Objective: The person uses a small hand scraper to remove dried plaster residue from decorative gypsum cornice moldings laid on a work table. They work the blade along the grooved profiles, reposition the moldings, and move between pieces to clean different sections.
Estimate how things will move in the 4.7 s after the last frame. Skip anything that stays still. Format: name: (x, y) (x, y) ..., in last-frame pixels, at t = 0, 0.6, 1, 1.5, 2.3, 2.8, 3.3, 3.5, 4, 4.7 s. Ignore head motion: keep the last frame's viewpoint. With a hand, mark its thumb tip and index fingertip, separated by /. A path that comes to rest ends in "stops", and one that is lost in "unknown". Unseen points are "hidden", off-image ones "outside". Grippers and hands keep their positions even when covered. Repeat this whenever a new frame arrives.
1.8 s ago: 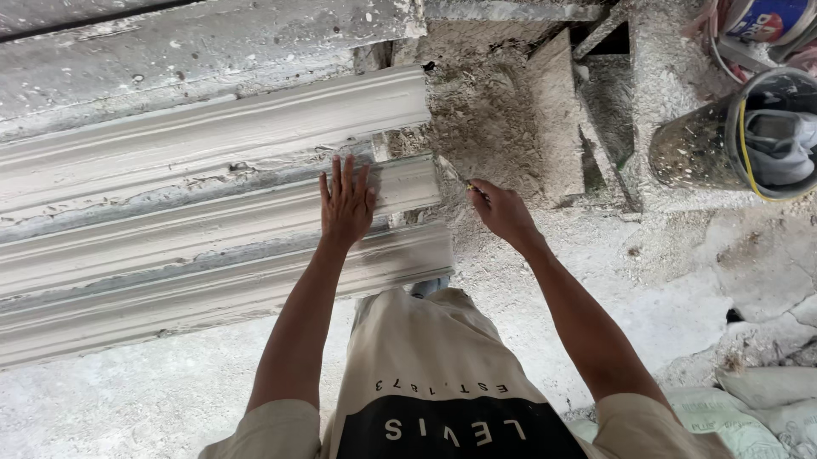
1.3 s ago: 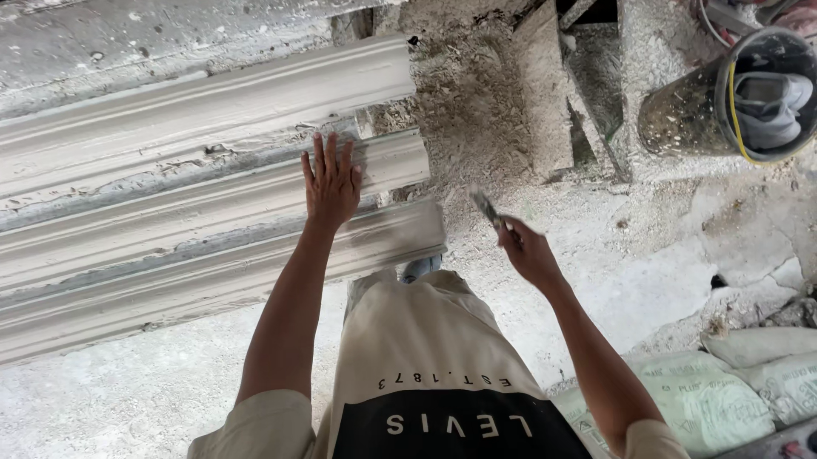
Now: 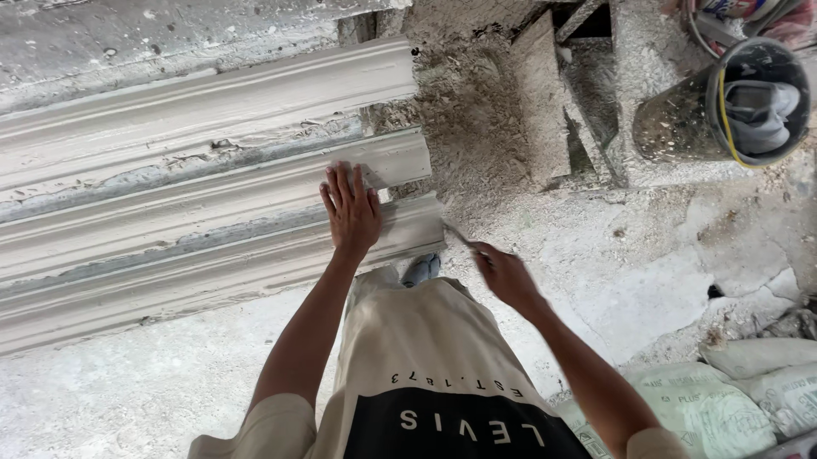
small metal scraper with purple handle: (467, 244) (478, 228) (474, 226) (483, 193) (295, 293) (161, 328) (103, 387) (71, 407) outside outside
left hand: (372, 189)/(355, 163) (375, 190)/(357, 163) (373, 190)/(356, 163) (371, 191)/(355, 164) (285, 313)/(300, 298) (160, 321)/(179, 323) (102, 396)/(122, 394) (80, 419)/(85, 407) outside outside
right hand: (478, 258)/(475, 248) (476, 238)/(475, 228) (473, 236)/(470, 226) (483, 207)/(490, 189) (323, 303)/(320, 294) (214, 364)/(221, 352) (115, 335)/(122, 325) (50, 342)/(61, 333) outside outside

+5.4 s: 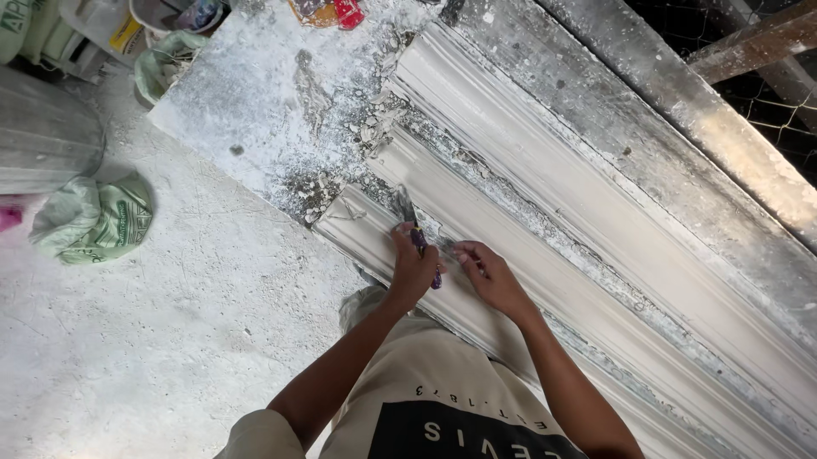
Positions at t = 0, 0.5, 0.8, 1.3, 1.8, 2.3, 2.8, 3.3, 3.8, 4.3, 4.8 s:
small metal scraper with purple handle: (415, 231) (425, 230) (430, 231) (431, 228) (436, 227) (412, 207) (408, 211) (407, 210) (368, 198) (378, 211) (367, 181)
left hand: (432, 248)/(416, 226) (451, 267)/(416, 222) (458, 266)/(415, 220) (463, 262)/(419, 224) (467, 246)/(412, 207) (453, 236)/(403, 203) (440, 232)/(394, 198) (428, 225)/(381, 184) (390, 213)/(354, 183) (365, 234)/(357, 226) (344, 189)/(360, 191)
right hand: (462, 258)/(457, 246) (417, 222)/(435, 240) (417, 218)/(437, 239) (423, 215)/(441, 237) (415, 208)/(434, 228) (403, 194)/(423, 215) (397, 189)/(409, 208) (385, 182)/(406, 206) (355, 172)/(371, 187) (512, 299)/(524, 282) (520, 313)/(542, 304)

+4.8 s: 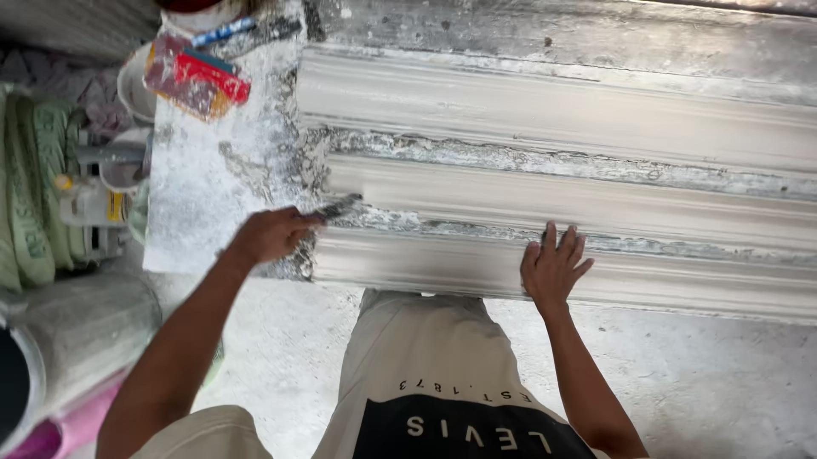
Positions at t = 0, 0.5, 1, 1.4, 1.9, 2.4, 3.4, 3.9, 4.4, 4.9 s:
small metal scraper with purple handle: (325, 212) (369, 217) (353, 219) (355, 218) (374, 219) (375, 219) (385, 215) (377, 227) (423, 231) (446, 237)
left hand: (310, 231)/(326, 223) (350, 236)/(363, 229) (328, 240)/(341, 230) (340, 237)/(352, 228) (346, 238)/(359, 230) (359, 237)/(371, 230) (368, 233)/(379, 228) (359, 246)/(374, 240) (403, 249)/(415, 242) (425, 257)/(438, 251)

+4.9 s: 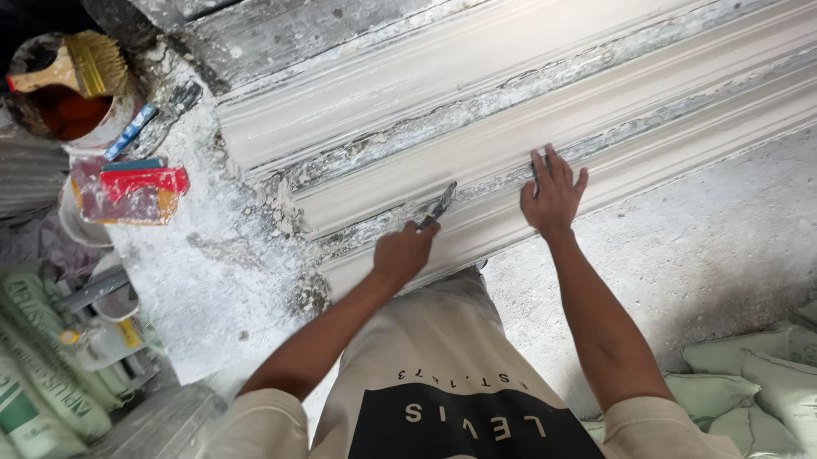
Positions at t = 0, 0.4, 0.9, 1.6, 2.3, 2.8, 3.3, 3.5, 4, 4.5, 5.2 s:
small metal scraper with purple handle: (433, 213) (383, 228) (388, 226) (394, 223) (381, 228) (489, 185) (451, 196) (539, 161) (518, 165) (581, 145) (661, 116)
left hand: (423, 241)/(432, 229) (370, 249)/(381, 242) (401, 238)/(401, 240) (388, 248)/(396, 237) (374, 251)/(382, 242) (477, 207)/(490, 197) (443, 217)/(448, 211) (525, 184)/(529, 178) (516, 187)/(514, 180) (582, 166)/(580, 156) (657, 136)/(653, 126)
right hand: (530, 183)/(535, 149) (530, 183)/(534, 151) (529, 185)/(534, 153) (530, 183)/(534, 152) (530, 181)/(535, 149) (530, 180)/(536, 147) (531, 177)/(551, 141) (549, 175)/(566, 142) (659, 130)/(689, 96) (661, 134)/(696, 96) (679, 151)/(748, 114)

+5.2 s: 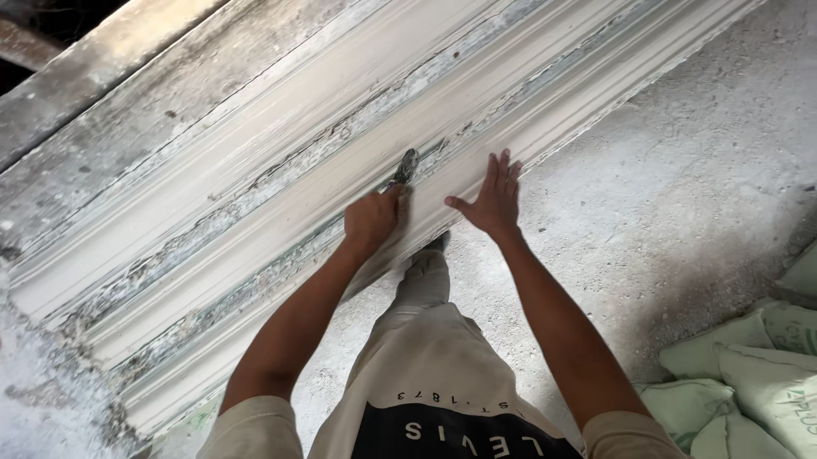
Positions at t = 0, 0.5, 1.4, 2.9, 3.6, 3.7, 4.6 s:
small metal scraper with purple handle: (400, 177) (437, 154) (557, 63) (590, 55) (636, 14) (633, 17) outside
left hand: (399, 197)/(403, 186) (433, 174)/(438, 162) (554, 87)/(553, 79) (587, 76)/(590, 64) (637, 38)/(635, 24) (636, 40)/(632, 27) outside
right hand: (442, 200)/(496, 149) (495, 192)/(519, 150) (654, 57)/(677, 15) (668, 25)/outside outside outside outside

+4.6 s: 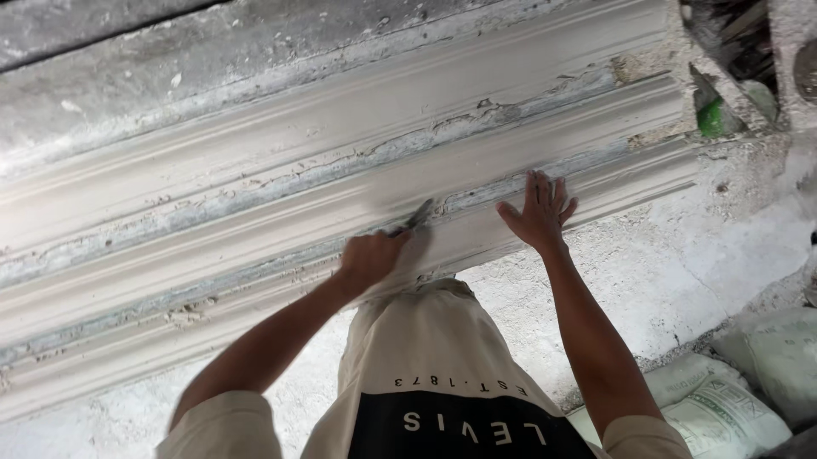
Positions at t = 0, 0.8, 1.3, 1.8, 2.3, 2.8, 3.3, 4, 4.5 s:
small metal scraper with purple handle: (411, 222) (445, 206) (449, 205) (465, 200) (514, 182) (579, 161) (617, 151) (644, 143) (660, 134)
left hand: (395, 245)/(406, 231) (433, 229)/(440, 219) (443, 228)/(445, 215) (463, 220)/(468, 205) (507, 203)/(505, 197) (572, 184)/(574, 174) (609, 174)/(609, 168) (635, 168)/(633, 161) (660, 155)/(654, 153)
right hand: (495, 206)/(531, 168) (491, 209)/(528, 174) (605, 166)/(631, 137) (611, 157)/(627, 128) (652, 139)/(671, 114) (658, 139)/(678, 109) (660, 138)/(683, 107) (665, 143)/(692, 108) (663, 136)/(691, 110)

